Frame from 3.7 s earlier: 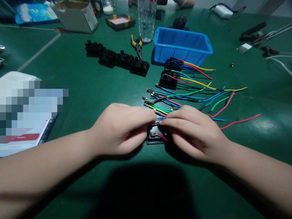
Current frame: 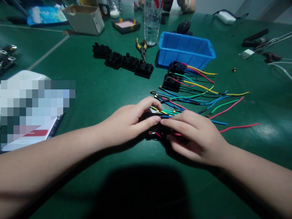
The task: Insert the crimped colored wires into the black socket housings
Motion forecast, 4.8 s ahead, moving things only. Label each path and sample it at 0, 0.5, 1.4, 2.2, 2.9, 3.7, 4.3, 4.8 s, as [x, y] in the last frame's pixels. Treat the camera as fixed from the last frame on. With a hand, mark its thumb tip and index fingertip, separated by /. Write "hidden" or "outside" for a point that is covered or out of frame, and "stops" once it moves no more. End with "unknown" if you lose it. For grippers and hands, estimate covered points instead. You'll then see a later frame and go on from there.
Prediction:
left hand: [161, 119]/[161, 112] [155, 119]/[159, 111] [156, 120]/[159, 111] [155, 122]/[160, 111] [155, 121]/[159, 110] [153, 121]/[160, 110] [155, 120]/[159, 113] [156, 119]/[162, 115]
right hand: [171, 137]/[159, 126] [171, 136]/[158, 126] [172, 137]/[158, 127] [173, 126]/[173, 127] [172, 131]/[168, 123] [168, 138]/[161, 128] stops

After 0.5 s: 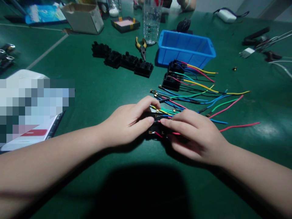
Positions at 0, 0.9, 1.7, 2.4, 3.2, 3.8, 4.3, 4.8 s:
right hand: [171, 135]/[158, 126] [172, 136]/[158, 126] [173, 125]/[173, 126] [172, 131]/[168, 122] [168, 137]/[161, 127] stops

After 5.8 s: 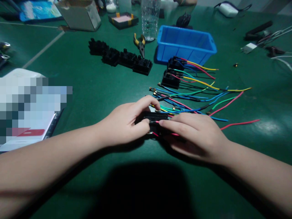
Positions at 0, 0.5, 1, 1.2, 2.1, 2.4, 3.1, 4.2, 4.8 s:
black socket housing with red and blue wires: [155, 125] [155, 125] [155, 125] [154, 125] [153, 132] [153, 132] [153, 132] [151, 126] [150, 126]
left hand: [149, 121]/[158, 112] [150, 121]/[159, 110] [150, 121]/[159, 111] [150, 121]/[158, 112] [156, 116]/[154, 117] [158, 117]/[155, 120] [158, 117]/[156, 121] [162, 137]/[160, 121] [160, 134]/[159, 120]

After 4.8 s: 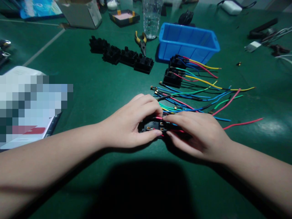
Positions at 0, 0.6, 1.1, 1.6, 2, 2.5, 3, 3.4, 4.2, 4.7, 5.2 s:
black socket housing with red and blue wires: [152, 125] [153, 124] [152, 124] [151, 124] [152, 124] [152, 125] [151, 124] [152, 124] [152, 125] [153, 125] [150, 115]
left hand: [162, 133]/[160, 120] [164, 138]/[163, 113] [165, 137]/[163, 117] [163, 136]/[161, 119] [162, 136]/[162, 119] [162, 135]/[163, 119] [159, 133]/[163, 119] [160, 133]/[163, 119] [160, 132]/[162, 119] [163, 136]/[164, 119] [161, 121]/[159, 107]
right hand: [170, 134]/[163, 124] [171, 134]/[162, 125] [171, 133]/[163, 127] [170, 133]/[163, 129] [172, 136]/[164, 131] [173, 137]/[164, 135] [171, 139]/[163, 136] [171, 143]/[165, 138] [171, 142]/[163, 137] [173, 138]/[165, 131] [175, 122]/[174, 106]

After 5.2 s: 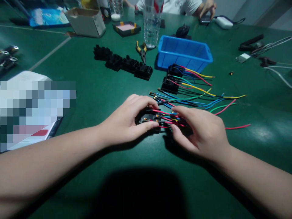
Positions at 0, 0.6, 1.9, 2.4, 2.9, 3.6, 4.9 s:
black socket housing with red and blue wires: [149, 119] [146, 122] [145, 119] hidden hidden [164, 56] [165, 68]
left hand: [159, 125]/[157, 112] [159, 125]/[159, 114] [152, 119]/[157, 114] [144, 110]/[148, 108] [142, 104]/[146, 102] [148, 113]/[154, 107] [144, 107]/[146, 99]
right hand: [172, 126]/[170, 111] [174, 126]/[166, 116] [172, 126]/[164, 118] [174, 123]/[168, 123] [173, 123]/[168, 119] [196, 106]/[196, 79] [165, 140]/[157, 136]

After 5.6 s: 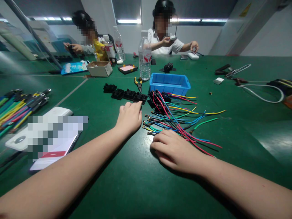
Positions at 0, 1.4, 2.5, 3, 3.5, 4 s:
empty black socket housing: [140, 99] [129, 124] hidden hidden [152, 152] [150, 154]
left hand: [142, 110]/[142, 102] [132, 128]/[135, 115] [170, 145]/[171, 134] [166, 150]/[166, 138] [161, 162]/[158, 140] [160, 163]/[157, 147]
right hand: [158, 153]/[152, 151] [158, 154]/[152, 151] [168, 136]/[166, 138] [166, 142]/[164, 144] [163, 148]/[159, 148] [165, 138]/[162, 133]

